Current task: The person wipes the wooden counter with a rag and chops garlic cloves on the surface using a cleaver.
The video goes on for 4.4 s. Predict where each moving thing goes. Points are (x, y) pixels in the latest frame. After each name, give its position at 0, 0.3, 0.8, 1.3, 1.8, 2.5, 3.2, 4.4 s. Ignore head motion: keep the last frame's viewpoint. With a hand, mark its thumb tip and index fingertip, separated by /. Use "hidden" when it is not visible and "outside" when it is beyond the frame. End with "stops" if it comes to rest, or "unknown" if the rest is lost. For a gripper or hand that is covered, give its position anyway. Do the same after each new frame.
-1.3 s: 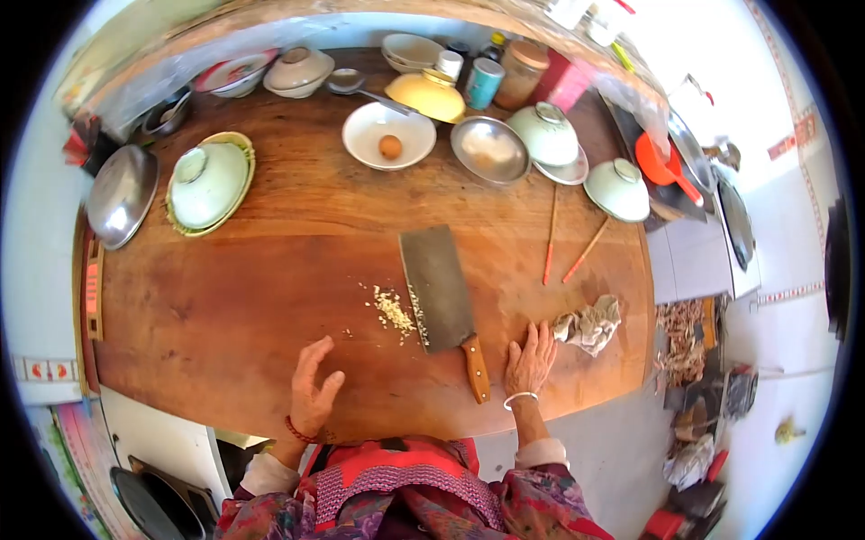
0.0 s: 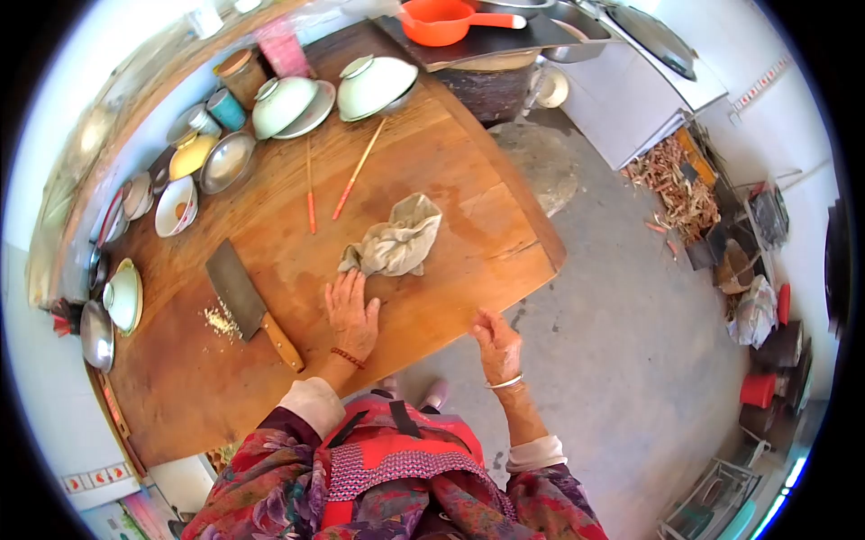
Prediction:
crumpled beige rag: (397, 240) (397, 240) (415, 220) (460, 199) (460, 199) hidden hidden hidden
left hand: (375, 302)/(361, 275) (372, 305)/(357, 276) (397, 230)/(396, 225) (451, 236)/(452, 207) (512, 274)/(502, 255) (647, 262)/(643, 245) (696, 324)/(695, 322) (739, 385)/(738, 385)
right hand: (478, 326)/(482, 311) (506, 370)/(510, 359) (517, 441)/(524, 433) (531, 449)/(534, 443) (618, 429)/(621, 421) (655, 453)/(645, 459) (719, 448)/(715, 449) (736, 475)/(730, 478)

